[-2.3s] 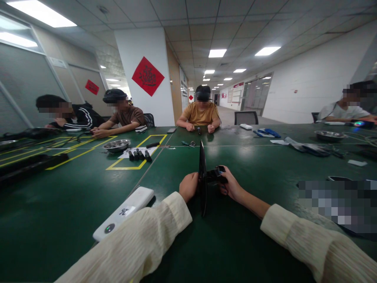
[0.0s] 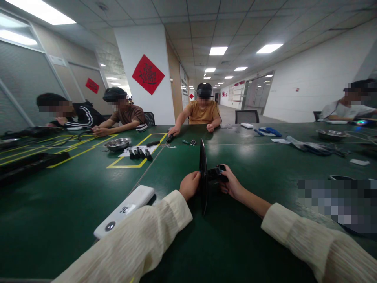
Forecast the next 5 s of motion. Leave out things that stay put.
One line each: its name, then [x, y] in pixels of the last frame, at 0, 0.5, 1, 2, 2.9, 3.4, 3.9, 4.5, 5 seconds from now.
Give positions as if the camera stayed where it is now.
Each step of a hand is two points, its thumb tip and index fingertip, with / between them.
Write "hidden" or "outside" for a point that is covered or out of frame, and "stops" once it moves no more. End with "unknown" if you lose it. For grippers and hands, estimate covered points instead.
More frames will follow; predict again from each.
left hand: [200, 173]/[203, 181] [200, 173]/[202, 182] [200, 173]/[203, 182] [195, 168]/[197, 166] [192, 169]/[190, 163] [192, 174]/[192, 176] [193, 174]/[196, 166] [204, 171]/[198, 168] [202, 170]/[197, 170]

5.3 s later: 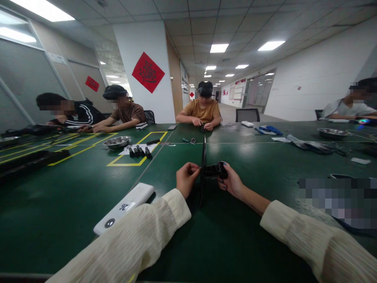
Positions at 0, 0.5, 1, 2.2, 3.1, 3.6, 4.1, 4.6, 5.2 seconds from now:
left hand: [201, 169]/[198, 170] [197, 166]/[192, 164] [200, 168]/[190, 159] [200, 169]/[198, 162] [200, 169]/[203, 161] [199, 170]/[201, 163] [199, 176]/[202, 165] [202, 172]/[199, 164] [200, 170]/[187, 150]

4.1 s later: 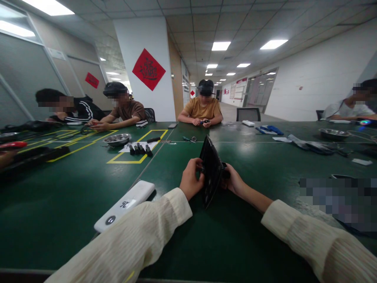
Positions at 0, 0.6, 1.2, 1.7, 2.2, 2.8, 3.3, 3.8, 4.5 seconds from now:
left hand: [200, 175]/[203, 163] [203, 170]/[200, 162] [201, 168]/[188, 148] [199, 172]/[197, 151] [199, 175]/[199, 173] [194, 172]/[192, 174] [198, 165]/[198, 175] [200, 166]/[199, 174] [200, 167]/[197, 173]

